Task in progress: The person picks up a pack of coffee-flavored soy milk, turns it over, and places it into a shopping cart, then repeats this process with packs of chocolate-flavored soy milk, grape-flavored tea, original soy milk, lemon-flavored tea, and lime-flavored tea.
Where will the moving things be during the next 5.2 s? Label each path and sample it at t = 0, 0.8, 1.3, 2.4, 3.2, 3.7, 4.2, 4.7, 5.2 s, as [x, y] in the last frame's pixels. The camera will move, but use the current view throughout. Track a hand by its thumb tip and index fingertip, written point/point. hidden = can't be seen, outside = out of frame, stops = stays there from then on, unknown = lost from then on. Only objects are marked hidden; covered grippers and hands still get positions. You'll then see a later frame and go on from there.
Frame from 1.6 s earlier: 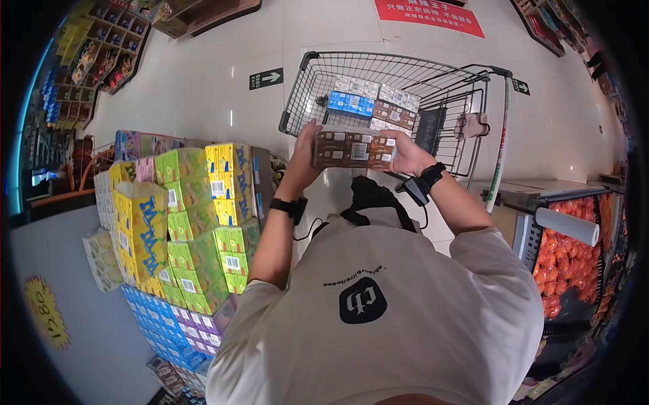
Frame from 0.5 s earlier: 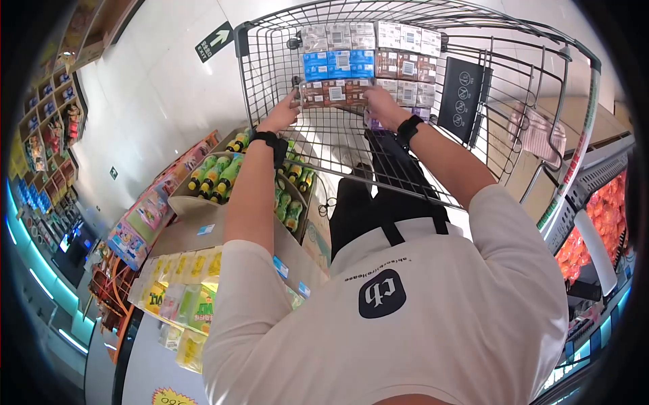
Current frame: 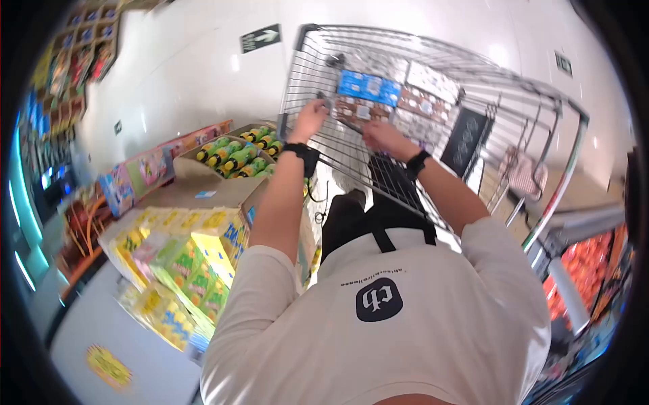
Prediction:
yellow lemon tea carton pack: [137, 248] [137, 248] [137, 248] [137, 248] [137, 248] [137, 248] [164, 221] [160, 241] [236, 243]
wire shopping cart: [416, 122] [383, 130] [386, 136] [379, 79] [365, 77] [322, 220] stops
left hand: [324, 109]/[323, 103] [339, 271]/[339, 267] [351, 277]/[356, 277] [329, 281]/[331, 277] [335, 283]/[336, 279] [278, 340]/[274, 332] [185, 338]/[167, 333] [197, 381]/[182, 371] [239, 374]/[231, 359]
right hand: [364, 128]/[362, 133] [380, 185]/[381, 173] [405, 195]/[411, 189] [381, 125]/[373, 115] [375, 130]/[370, 122] [230, 186]/[215, 167] [178, 328]/[148, 316] [180, 370]/[151, 355] [213, 366]/[213, 350]

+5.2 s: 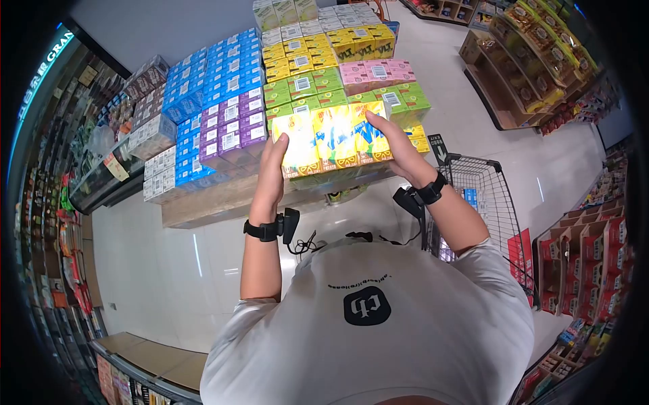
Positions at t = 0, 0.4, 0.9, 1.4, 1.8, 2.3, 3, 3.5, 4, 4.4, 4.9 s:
yellow lemon tea carton pack: [331, 139] [323, 154] [349, 156] [384, 186] [360, 166] [361, 172] [378, 152] [371, 147] [437, 208] [478, 226] [483, 208]
left hand: [282, 136]/[290, 127] [270, 150]/[282, 140] [287, 153]/[300, 141] [354, 204]/[356, 196] [340, 204]/[293, 161] [344, 215]/[294, 154] [341, 165]/[351, 149] [346, 193]/[306, 131] [421, 210]/[428, 175] [479, 223]/[488, 200] [486, 195]/[494, 189]
right hand: [367, 117]/[354, 116] [357, 132]/[346, 133] [392, 140]/[377, 136] [421, 148]/[398, 148] [419, 202]/[434, 127] [388, 202]/[417, 135] [423, 132]/[397, 132] [419, 187]/[436, 132] [444, 239]/[469, 212] [478, 250]/[497, 235] [483, 225]/[494, 226]

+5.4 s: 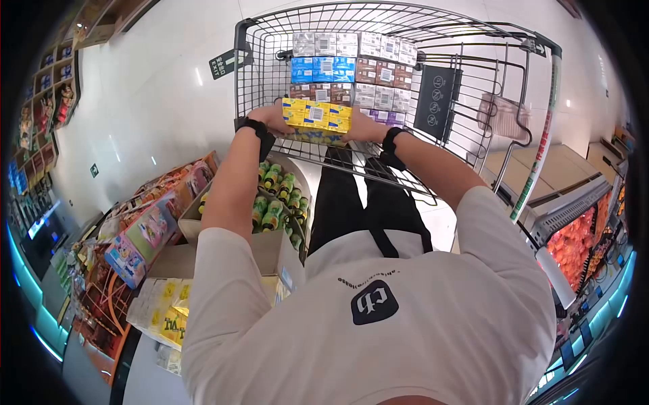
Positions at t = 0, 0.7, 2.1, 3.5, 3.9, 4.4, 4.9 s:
yellow lemon tea carton pack: [316, 118] [315, 121] [235, 130] stops
wire shopping cart: [380, 96] [380, 96] [362, 138] [260, 67] [245, 79] [248, 94] [251, 109]
left hand: [290, 131]/[285, 107] [294, 114]/[293, 107] [390, 278]/[391, 278] [350, 285]/[353, 276] [358, 283]/[360, 276] [356, 291]/[357, 287] [383, 279]/[386, 273]
right hand: [342, 142]/[352, 114] [346, 127]/[345, 112] [387, 177]/[386, 163] [304, 92]/[286, 86] [294, 92]/[281, 91] [290, 110]/[294, 105] [293, 131]/[307, 126]

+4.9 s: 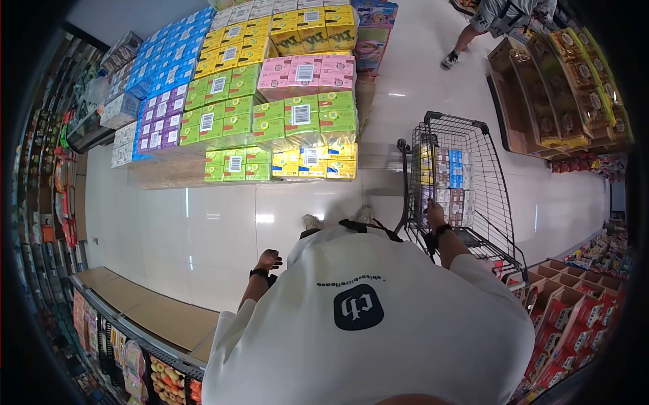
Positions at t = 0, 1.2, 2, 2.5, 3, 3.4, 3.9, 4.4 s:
green lime tea carton pack: [304, 116] [299, 122] [307, 151] [297, 132] [302, 136] [298, 135] [301, 166] [294, 169]
wire shopping cart: [458, 187] [445, 209] stops
left hand: [278, 251]/[278, 252] [277, 149]/[261, 106] [273, 171]/[250, 136] [234, 128]/[237, 102] [219, 128]/[233, 102] [218, 166]/[220, 111] [260, 187]/[209, 148] [262, 199]/[202, 153]
right hand: [428, 200]/[426, 208] [338, 143]/[339, 95] [338, 157]/[343, 114] [348, 114]/[345, 87] [352, 111]/[343, 94] [360, 141]/[359, 92] [343, 159]/[362, 111] [338, 153]/[355, 110]

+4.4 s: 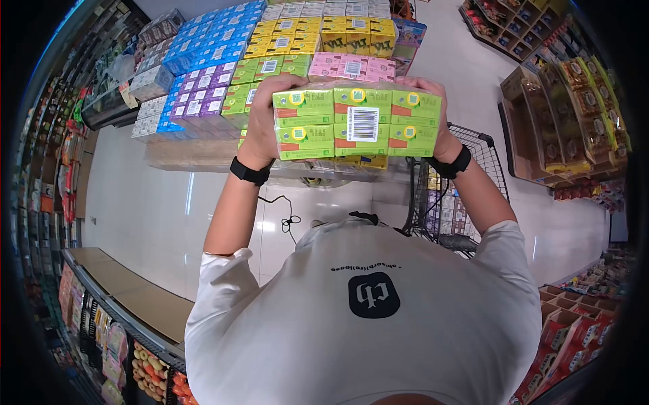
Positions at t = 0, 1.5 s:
left hand: [325, 143]/[290, 82] [348, 161]/[273, 107]
right hand: [389, 120]/[413, 80] [420, 91]/[389, 93]

